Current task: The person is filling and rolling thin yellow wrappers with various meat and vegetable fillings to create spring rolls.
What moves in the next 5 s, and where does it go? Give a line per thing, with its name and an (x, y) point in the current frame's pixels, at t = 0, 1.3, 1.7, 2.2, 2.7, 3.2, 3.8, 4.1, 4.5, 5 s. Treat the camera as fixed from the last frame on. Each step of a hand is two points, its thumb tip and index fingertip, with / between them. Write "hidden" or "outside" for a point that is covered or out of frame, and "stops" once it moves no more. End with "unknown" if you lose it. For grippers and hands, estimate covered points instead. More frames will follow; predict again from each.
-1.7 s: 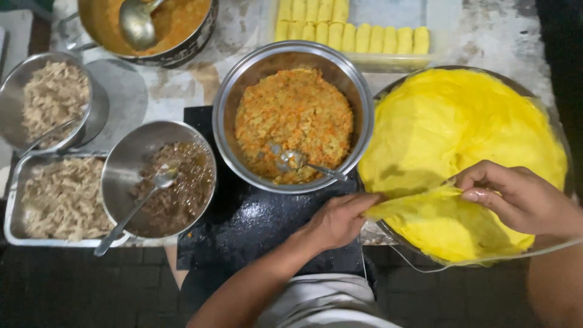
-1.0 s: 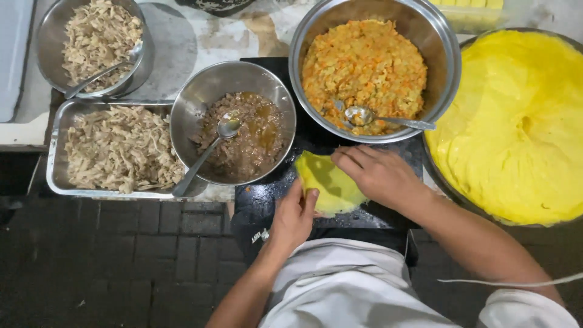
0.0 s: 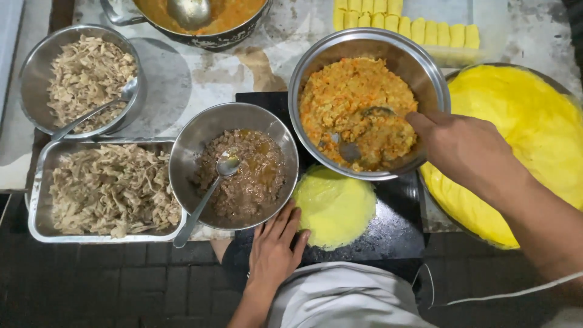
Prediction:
metal spoon with patterned handle: (399, 116) (389, 171) (361, 223) (363, 225) (389, 153) (378, 148) stops
portion of orange vegetable filling: (375, 126) (360, 168) (338, 214) (337, 210) (332, 225) (324, 229) (329, 224) stops
left hand: (308, 232)/(300, 210) (305, 232)/(300, 214) (326, 237)/(340, 220) (334, 232)/(341, 217) (323, 233)/(329, 219) (326, 231)/(325, 223) (319, 228)/(318, 221) (299, 228)/(309, 222) (291, 225)/(296, 217) (293, 239)/(292, 230)
right hand: (435, 145)/(412, 119) (417, 180)/(397, 175) (380, 228)/(364, 219) (375, 231)/(363, 228) (407, 161)/(403, 148) (329, 233)/(324, 222) (345, 226)/(341, 220) (390, 224)/(392, 212) (395, 126)/(377, 121) (250, 155)/(232, 149)

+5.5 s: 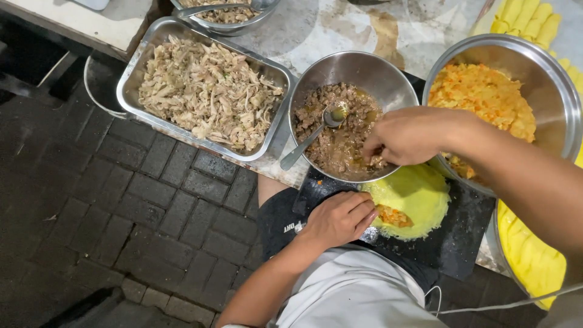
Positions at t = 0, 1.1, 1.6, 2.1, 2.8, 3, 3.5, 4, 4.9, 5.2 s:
portion of brown minced meat: hidden (369, 174) (371, 176) (397, 163) (408, 206) (411, 207) (423, 211) (420, 207) stops
left hand: (377, 213)/(377, 207) (373, 207)/(373, 186) (373, 206)/(371, 190) (379, 205)/(378, 188) (409, 208)/(411, 198) (398, 202)/(413, 199) (410, 211)/(424, 210) (412, 205)/(424, 202) (404, 204)/(421, 202) (399, 205)/(412, 205)
right hand: (383, 154)/(370, 158) (384, 177)/(393, 189) (393, 184)/(394, 199) (410, 169)/(389, 157) (415, 215)/(407, 200) (419, 221)/(415, 204) (426, 220)/(421, 203) (420, 218)/(413, 208) (424, 221)/(418, 209) (431, 222)/(420, 210)

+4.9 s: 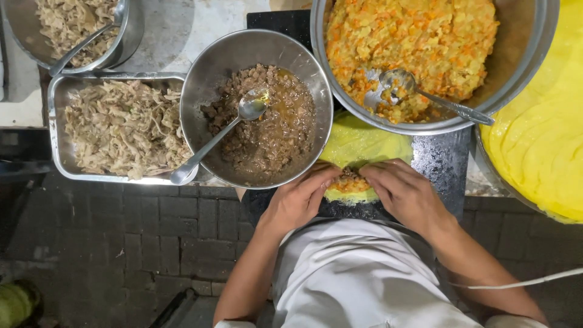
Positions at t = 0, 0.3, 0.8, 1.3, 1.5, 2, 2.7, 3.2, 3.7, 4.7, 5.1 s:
left hand: (328, 178)/(343, 171) (330, 178)/(341, 173) (339, 204)/(339, 197) (343, 197)/(339, 194) (342, 194)/(341, 187) (332, 149)/(327, 149) (342, 177)/(345, 156) (310, 173)/(312, 160) (346, 179)/(353, 167) (340, 178)/(352, 154) (352, 164)/(344, 132)
right hand: (370, 180)/(357, 171) (375, 180)/(355, 174) (377, 191)/(373, 188) (351, 204)/(356, 193) (355, 193)/(358, 186) (371, 150)/(372, 145) (352, 178)/(349, 157) (399, 180)/(400, 177) (359, 182)/(356, 173) (358, 171)/(362, 153) (377, 167)/(394, 148)

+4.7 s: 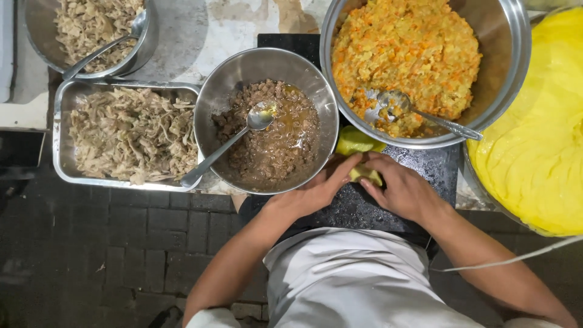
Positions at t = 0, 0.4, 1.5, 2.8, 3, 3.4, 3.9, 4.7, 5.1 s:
thin yellow spring roll wrapper: (362, 162) (365, 160) (350, 172) (352, 169) (348, 165) (345, 171) (346, 162) (362, 189) (365, 184)
left hand: (344, 187)/(355, 165) (355, 174)/(349, 143) (344, 193)/(343, 181) (356, 194)/(343, 171) (345, 180)/(340, 168) (349, 177)/(343, 151) (342, 179)/(339, 158) (342, 187)/(349, 170) (343, 182)/(348, 158)
right hand: (359, 182)/(363, 165) (377, 178)/(393, 161) (355, 181)/(355, 170) (362, 167)/(365, 160) (358, 184)/(353, 173) (359, 176)/(354, 170) (358, 167)/(360, 159) (367, 176)/(365, 160) (359, 193)/(363, 167)

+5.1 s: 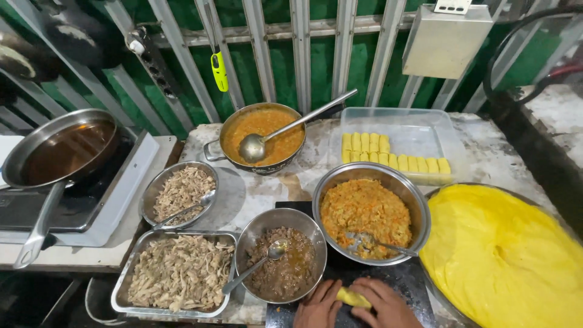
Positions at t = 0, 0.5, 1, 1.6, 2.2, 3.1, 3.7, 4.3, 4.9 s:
thin yellow spring roll wrapper: (353, 298) (359, 307) (388, 280) (414, 140) (389, 145) (395, 147) stops
left hand: (339, 302)/(340, 281) (345, 299)/(345, 283) (351, 297)/(345, 272) (318, 315)/(311, 296) (314, 316)/(308, 302) (324, 313)/(320, 302) stops
right hand: (352, 310)/(351, 287) (353, 319)/(346, 305) (383, 286)/(374, 280) (405, 139)/(412, 135) (387, 149)/(395, 148) (476, 207)/(471, 201) (461, 200)/(462, 201) (475, 203)/(477, 207) (488, 221)/(486, 209)

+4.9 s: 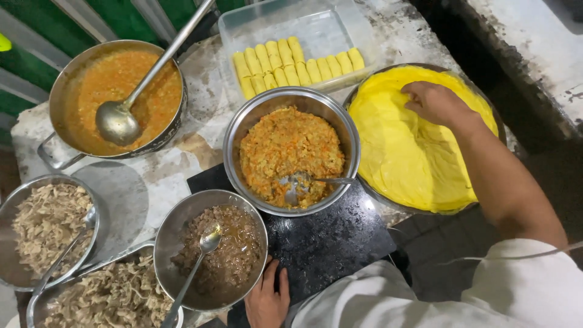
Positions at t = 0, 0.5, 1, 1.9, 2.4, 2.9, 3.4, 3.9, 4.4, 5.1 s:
right hand: (408, 106)/(404, 92) (420, 111)/(419, 108) (410, 111)/(410, 112) (399, 99)/(402, 84) (401, 89)/(412, 77) (375, 105)/(391, 88) (380, 93)/(381, 92) (377, 96)/(378, 97) (373, 101)/(375, 104) (389, 114)/(390, 118)

